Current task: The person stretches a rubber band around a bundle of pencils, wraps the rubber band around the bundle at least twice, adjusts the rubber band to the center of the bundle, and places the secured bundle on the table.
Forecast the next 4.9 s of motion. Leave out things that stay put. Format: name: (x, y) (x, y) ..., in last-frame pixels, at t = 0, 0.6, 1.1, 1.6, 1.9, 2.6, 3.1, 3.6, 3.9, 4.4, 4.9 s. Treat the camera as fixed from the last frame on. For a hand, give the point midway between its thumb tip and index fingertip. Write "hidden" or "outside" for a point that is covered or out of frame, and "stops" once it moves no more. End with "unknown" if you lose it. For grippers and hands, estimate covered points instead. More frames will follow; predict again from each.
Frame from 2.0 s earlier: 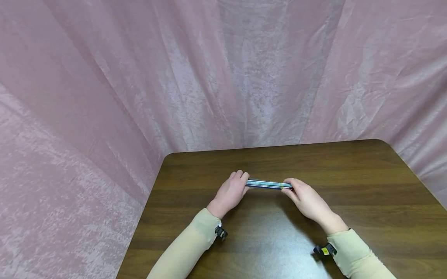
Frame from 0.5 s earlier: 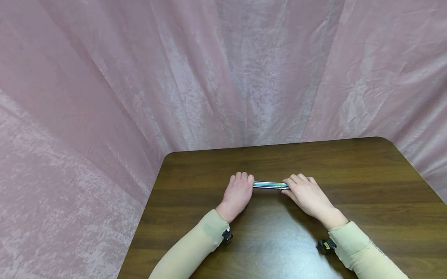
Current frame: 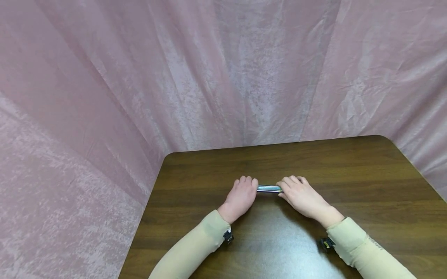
yellow rubber band: (281, 189) (278, 189) (271, 188) (274, 191) (274, 192) (273, 189) (271, 191) (269, 191) (268, 189) (269, 191) (263, 186)
right hand: (276, 190) (276, 191) (274, 190) (271, 193) (268, 193) (269, 190) (268, 192) (264, 191) (267, 192) (265, 193) (269, 186)

